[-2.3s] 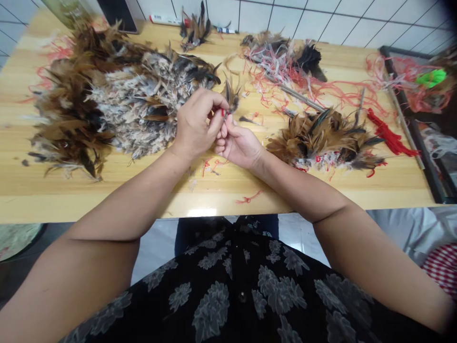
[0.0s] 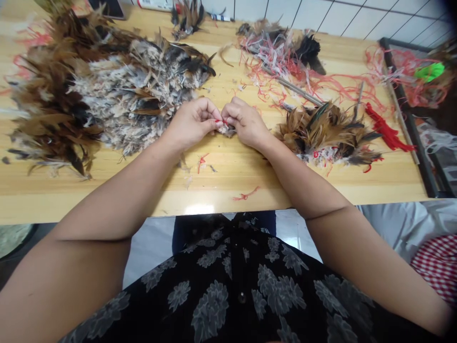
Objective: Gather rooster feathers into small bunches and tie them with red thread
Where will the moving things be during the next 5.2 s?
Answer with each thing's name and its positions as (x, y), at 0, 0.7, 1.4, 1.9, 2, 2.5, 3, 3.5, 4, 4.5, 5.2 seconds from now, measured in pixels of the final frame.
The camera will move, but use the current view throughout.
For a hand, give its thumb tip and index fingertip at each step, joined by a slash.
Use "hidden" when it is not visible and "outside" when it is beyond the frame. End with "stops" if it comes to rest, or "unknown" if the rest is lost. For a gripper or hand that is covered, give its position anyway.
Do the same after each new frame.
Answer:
small feather bunch tied with red thread: (226, 128) (228, 121) (223, 116) (227, 122) (225, 122) (221, 121) (225, 117) (222, 115) (227, 114) (228, 111) (225, 110)
left hand: (226, 125)/(212, 120) (221, 127)/(209, 120) (225, 121)/(207, 116) (223, 124)/(209, 118) (221, 122)/(208, 118) (214, 120)/(207, 117) (224, 118)/(206, 113) (228, 118)/(211, 116) (221, 128)/(222, 126) (227, 127)/(220, 127) (224, 128)/(219, 119)
right hand: (219, 119)/(226, 126) (226, 117)/(229, 123) (217, 129)/(225, 126) (231, 122)/(226, 130) (232, 123)/(225, 129) (232, 125)/(224, 132) (235, 122)/(228, 124) (230, 123)/(225, 127) (228, 121)/(226, 128) (233, 114)/(227, 117) (230, 118)/(224, 119)

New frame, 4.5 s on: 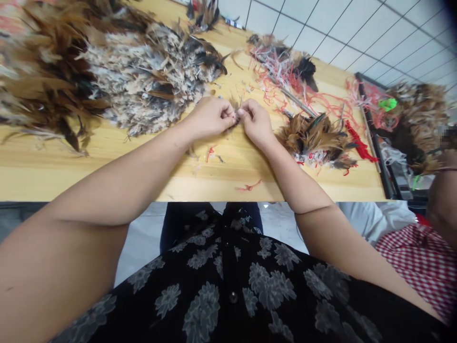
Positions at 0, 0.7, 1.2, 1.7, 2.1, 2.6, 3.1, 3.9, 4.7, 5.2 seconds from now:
small feather bunch tied with red thread: (236, 109) (232, 107) (231, 105) (232, 114) (231, 118) (232, 120) (233, 120) (234, 117) (236, 108) (240, 100)
left hand: (233, 124)/(228, 122) (230, 124)/(228, 114) (228, 119)/(226, 113) (233, 118)/(231, 109) (230, 116)/(227, 111) (232, 118)/(228, 114) (231, 123)/(225, 117) (232, 125)/(224, 118) (235, 121)/(224, 115) (228, 126)/(228, 123)
right hand: (238, 113)/(232, 115) (235, 116)/(229, 116) (231, 118)/(228, 118) (229, 115)/(227, 115) (223, 114)/(227, 115) (227, 116)/(227, 114) (231, 120)/(231, 120) (236, 119)/(236, 119) (235, 117)/(237, 118) (225, 116)/(243, 119)

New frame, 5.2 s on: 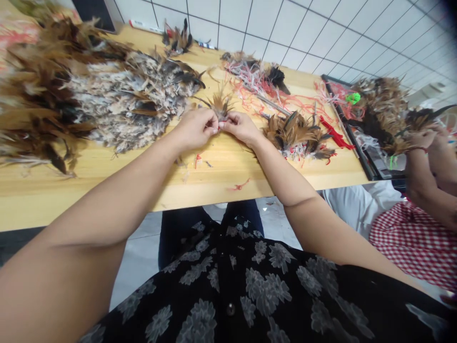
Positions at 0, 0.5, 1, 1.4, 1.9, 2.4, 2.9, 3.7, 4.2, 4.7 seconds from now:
small feather bunch tied with red thread: (220, 109) (233, 81) (313, 122) (289, 139) hidden hidden hidden hidden hidden hidden
left hand: (213, 133)/(212, 131) (213, 120)/(210, 117) (203, 118)/(208, 116) (202, 118)/(207, 117) (177, 79)/(180, 70) (188, 131)/(189, 130) (187, 114)/(186, 115) (197, 117)/(187, 124) (197, 99)/(182, 114) (197, 121)/(189, 122)
right hand: (208, 125)/(225, 126) (216, 87)/(243, 101) (309, 130)/(318, 138) (289, 149)/(287, 148) (279, 134)/(291, 139) (209, 120)/(204, 108) (201, 119)/(203, 128) (188, 128)/(196, 134) (196, 119)/(193, 134) (193, 125)/(198, 133)

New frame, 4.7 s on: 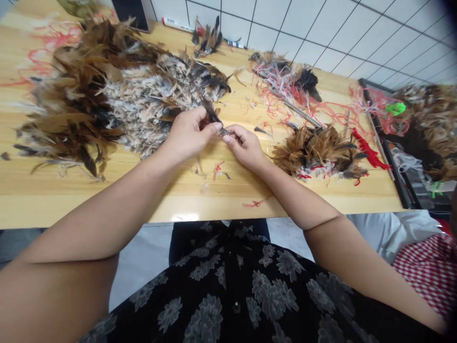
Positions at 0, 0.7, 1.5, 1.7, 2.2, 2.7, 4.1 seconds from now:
loose bunch of dark and brown feathers: (214, 116) (239, 106) (230, 110) (229, 110) (228, 109) (244, 99) (236, 102)
left hand: (220, 129)/(212, 129) (203, 118)/(201, 120) (229, 121)/(214, 123) (229, 124)/(214, 124) (227, 122)/(217, 122) (223, 129)/(231, 116) (226, 124)/(223, 127)
right hand: (217, 135)/(219, 140) (232, 112)/(234, 130) (215, 121)/(226, 132) (211, 124)/(225, 133) (218, 124)/(225, 133) (232, 110)/(238, 123) (225, 123)/(227, 125)

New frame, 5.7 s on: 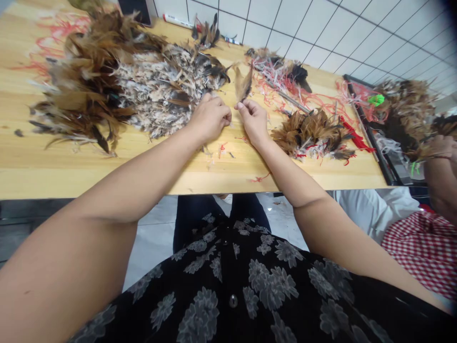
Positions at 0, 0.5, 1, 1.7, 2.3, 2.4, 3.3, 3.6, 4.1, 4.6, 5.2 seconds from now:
loose bunch of dark and brown feathers: (243, 86) (233, 94) (229, 99) (228, 95) (239, 88) (236, 89) (231, 96) (228, 97) (231, 99) (228, 99) (251, 90)
left hand: (230, 122)/(227, 125) (221, 112)/(220, 117) (222, 116)/(220, 116) (223, 113)/(219, 114) (214, 108)/(202, 106) (216, 110)/(203, 104) (225, 110)/(215, 107) (229, 112)/(215, 107) (232, 114)/(217, 110) (228, 119)/(221, 115) (224, 107)/(214, 107)
right hand: (231, 97)/(234, 109) (223, 109)/(227, 116) (220, 118)/(224, 122) (213, 112)/(228, 121) (224, 100)/(229, 113) (221, 101)/(227, 114) (215, 106)/(231, 122) (215, 107)/(231, 124) (210, 114)/(228, 126) (206, 117)/(228, 129) (233, 99)/(240, 112)

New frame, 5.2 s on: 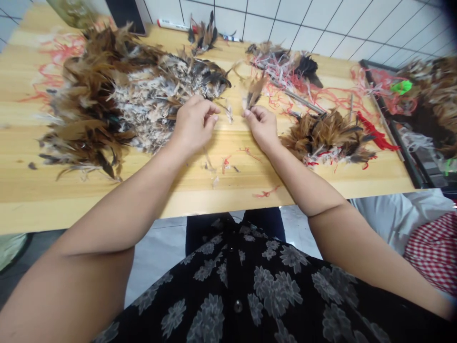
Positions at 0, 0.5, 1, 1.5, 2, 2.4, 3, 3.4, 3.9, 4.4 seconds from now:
loose bunch of dark and brown feathers: (253, 94) (250, 96) (243, 101) (240, 106) (251, 101) (250, 101) (248, 101) (238, 106) (238, 109) (237, 105)
left hand: (225, 117)/(215, 119) (223, 125)/(222, 122) (221, 123)/(217, 115) (233, 124)/(221, 121) (231, 123)/(219, 120) (225, 140)/(225, 139) (223, 122)/(218, 124) (232, 110)/(221, 116) (235, 112)/(218, 116) (237, 112)/(216, 116)
right hand: (235, 106)/(243, 118) (230, 104)/(238, 121) (223, 117)/(238, 129) (219, 120)/(235, 133) (234, 102)/(240, 123) (230, 102)/(239, 124) (229, 108)/(238, 126) (216, 121)/(237, 132) (214, 128)/(237, 135) (219, 122)/(238, 132)

